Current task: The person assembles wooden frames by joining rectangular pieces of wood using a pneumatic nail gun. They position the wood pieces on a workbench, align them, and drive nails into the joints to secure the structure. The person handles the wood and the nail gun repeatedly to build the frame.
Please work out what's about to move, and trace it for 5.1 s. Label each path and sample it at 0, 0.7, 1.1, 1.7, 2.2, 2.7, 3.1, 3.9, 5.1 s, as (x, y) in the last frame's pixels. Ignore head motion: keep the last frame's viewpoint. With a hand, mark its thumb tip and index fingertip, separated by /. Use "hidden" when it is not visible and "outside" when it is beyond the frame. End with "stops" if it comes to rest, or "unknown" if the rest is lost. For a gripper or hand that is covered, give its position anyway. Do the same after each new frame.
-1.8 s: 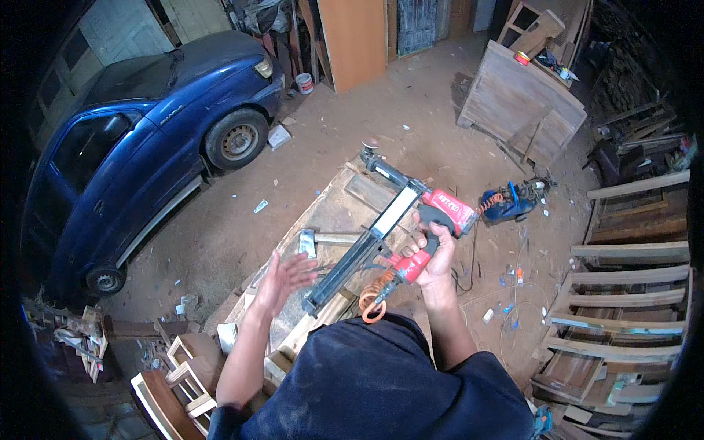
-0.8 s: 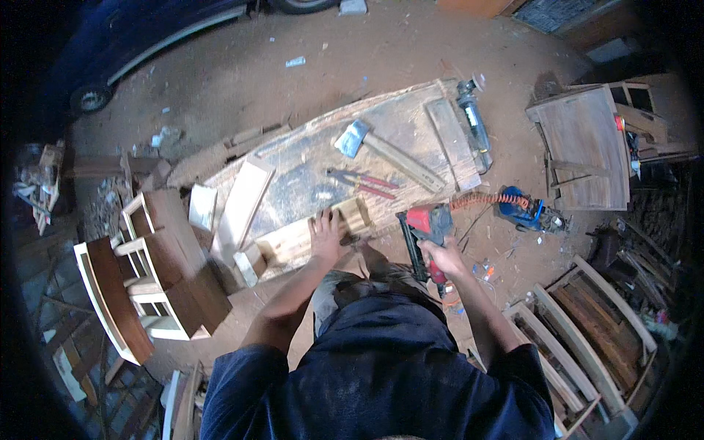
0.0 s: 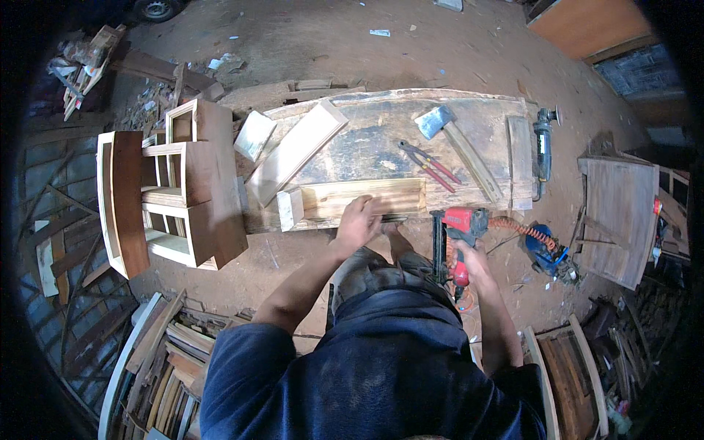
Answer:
red pneumatic nail gun: (459, 236) (452, 218) (482, 209) (468, 172) (469, 152) (509, 163) (522, 165) (512, 169) (512, 169)
long wooden board with attached end piece: (354, 200) (354, 201) (333, 208) (354, 209) (345, 196) (344, 183) (356, 204) stops
short mitered wood block: (254, 135) (254, 135) (254, 135) (254, 135) (254, 135) (254, 135) (254, 135) (264, 130) (384, 248)
left hand: (380, 220)/(377, 200) (292, 204)/(275, 200) (295, 216)/(310, 190) (349, 236)/(368, 213) (340, 226)/(358, 198) (266, 195)/(254, 187) (281, 215)/(270, 211) (273, 146)/(250, 125) (373, 281)/(364, 227)
right hand: (453, 242)/(455, 243) (442, 225)/(446, 233) (471, 231)/(473, 217) (455, 182)/(469, 188) (465, 165)/(467, 168) (507, 184)/(514, 170) (511, 175)/(522, 158) (475, 311)/(484, 304) (379, 265)/(379, 256)

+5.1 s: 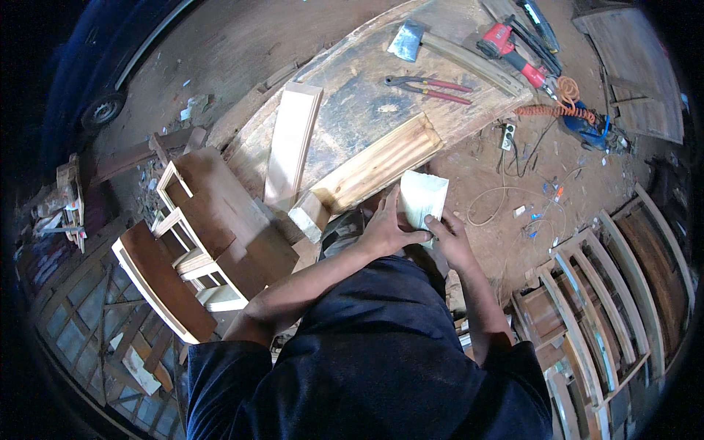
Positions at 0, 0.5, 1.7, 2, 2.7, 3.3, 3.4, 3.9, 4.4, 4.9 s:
short mitered wood block: (422, 199) (421, 209) (449, 155) (452, 152) (458, 151) (461, 153) (471, 141) (436, 129) stops
left hand: (428, 239)/(395, 185) (415, 208)/(404, 203) (427, 167)/(409, 128) (429, 164)/(413, 119) (432, 146)/(420, 113) (435, 148)/(428, 118) (439, 147)/(425, 116) (445, 154)/(430, 117) (437, 147)/(427, 116) (439, 147)/(428, 119)
right hand: (428, 219)/(424, 208) (433, 219)/(427, 210) (438, 168)/(445, 153) (444, 169)/(451, 149) (449, 167)/(455, 152) (455, 169)/(463, 158) (468, 167)/(474, 158) (445, 143)/(450, 125) (432, 138)/(437, 125) (435, 141)/(439, 125)

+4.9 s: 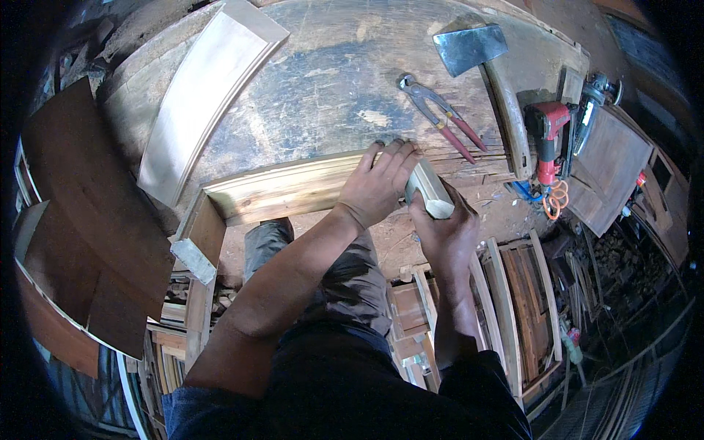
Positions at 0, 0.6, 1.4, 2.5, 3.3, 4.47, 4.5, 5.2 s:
red pneumatic nail gun: (550, 136) (550, 136) (550, 136) (550, 130) (482, 185) (453, 173) (453, 174) (452, 179)
short mitered wood block: (430, 189) (418, 196) (373, 178) (374, 175) (379, 184) stops
left hand: (407, 189)/(416, 152) (396, 189)/(408, 142) (375, 176)/(384, 136) (372, 181)/(383, 135) (385, 182)/(392, 142) (383, 178)/(390, 140) (383, 179)/(390, 141) (389, 182)/(396, 144)
right hand: (418, 199)/(432, 179) (449, 147)/(476, 121) (539, 80)/(550, 80) (535, 144)/(563, 129) (473, 198)/(469, 186) (461, 189)/(446, 181) stops

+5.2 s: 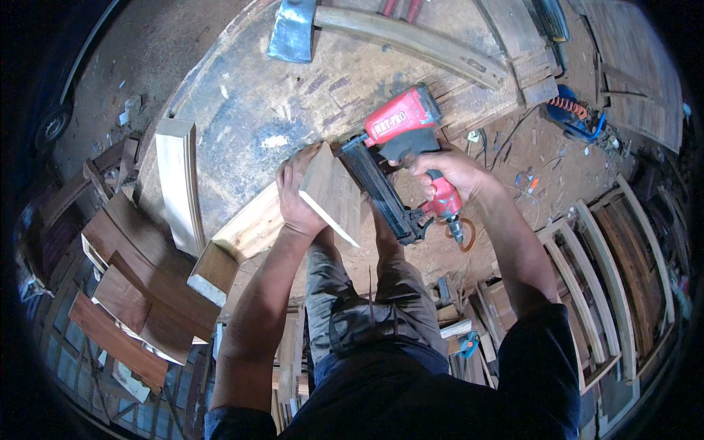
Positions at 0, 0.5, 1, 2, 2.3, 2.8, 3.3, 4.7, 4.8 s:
red pneumatic nail gun: (400, 155) (404, 164) (407, 170) (415, 186) (426, 186) (467, 248) (386, 110) (382, 134) (382, 134)
long wooden board with attached end piece: (253, 222) (254, 223) (255, 224) (256, 223) (253, 224) (240, 248) (168, 383) (490, 384) (491, 386)
short mitered wood block: (331, 194) (329, 193) (326, 192) (325, 189) (327, 187) (314, 178) (74, 327) hidden hidden
long pale mitered board: (178, 186) (178, 186) (178, 186) (178, 186) (178, 186) (178, 186) (178, 186) (151, 203) (137, 215)
left hand: (342, 187)/(326, 149) (341, 186)/(325, 150) (339, 184)/(322, 150) (340, 187)/(322, 148) (348, 193)/(328, 149) (352, 223)/(322, 159) (77, 366)/(77, 272) (156, 216)/(154, 156) (138, 230)/(140, 160)
right hand: (414, 167)/(401, 165) (417, 183)/(402, 177) (419, 191)/(407, 183) (430, 207)/(416, 198) (441, 205)/(434, 202) (460, 265)/(462, 248) (346, 124)/(369, 70) (484, 414)/(561, 355) (490, 415)/(563, 355)

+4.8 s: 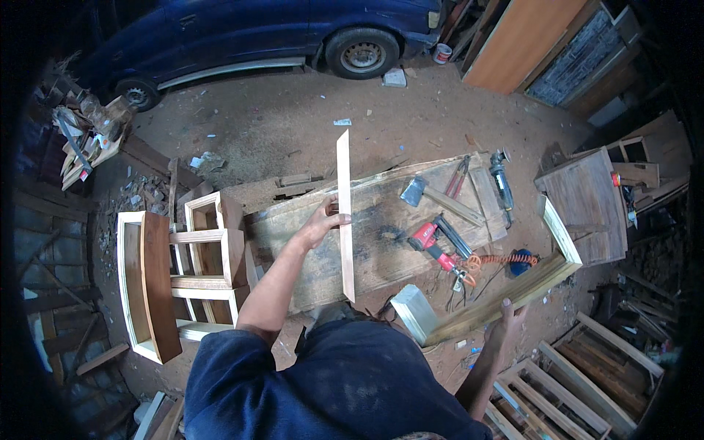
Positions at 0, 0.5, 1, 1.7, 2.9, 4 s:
long wooden board with attached end piece: (500, 307) (491, 292) (480, 262) (344, 263) (355, 282) (353, 295)
short mitered wood block: (560, 231) (529, 215) (496, 169) (404, 268) (426, 277) (415, 280)
long pale mitered board: (345, 214) (338, 236) (328, 251) (315, 274) (358, 254) (358, 254)
left hand: (350, 219)/(340, 198) (318, 212)/(334, 219) (313, 248)/(317, 245) (365, 275)/(372, 282) (291, 250)/(302, 265) (300, 257)/(300, 267)
right hand: (506, 302)/(523, 288) (486, 295)/(504, 273) (477, 259)/(493, 235) (364, 288)/(345, 253) (432, 277)/(425, 283) (421, 277)/(410, 289)

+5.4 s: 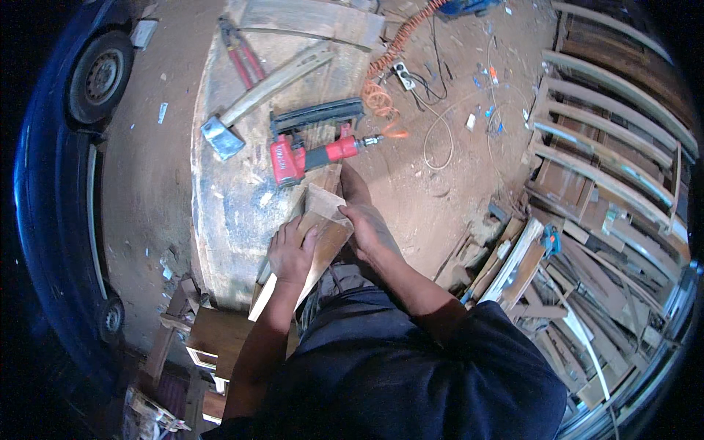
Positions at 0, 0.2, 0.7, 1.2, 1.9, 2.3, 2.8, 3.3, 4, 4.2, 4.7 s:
long wooden board with attached end piece: (308, 253) (307, 260) (301, 265) (303, 263) (293, 263) (293, 264) (288, 269) (297, 268) (296, 262) (296, 263) (288, 270)
short mitered wood block: (326, 205) (324, 209) (322, 210) (324, 210) (311, 208) (311, 209) (303, 201) (307, 197) (317, 204) (317, 203) (307, 204)
left hand: (313, 230)/(299, 217) (308, 231)/(292, 216) (315, 226)/(303, 191) (318, 230)/(308, 190) (300, 220)/(295, 188) (297, 221)/(294, 191) (298, 212)/(293, 191) (304, 207)/(295, 211) (297, 206)/(292, 206) (300, 204)/(290, 203) (291, 202)/(288, 187)
right hand: (342, 207)/(333, 205) (339, 207)/(329, 204) (336, 211)/(326, 207) (341, 215)/(330, 205) (328, 212)/(317, 207) (325, 211)/(315, 202) (306, 203)/(310, 201) (310, 201)/(314, 205) (331, 196)/(327, 199) (331, 196)/(323, 202) (323, 204)/(316, 207)

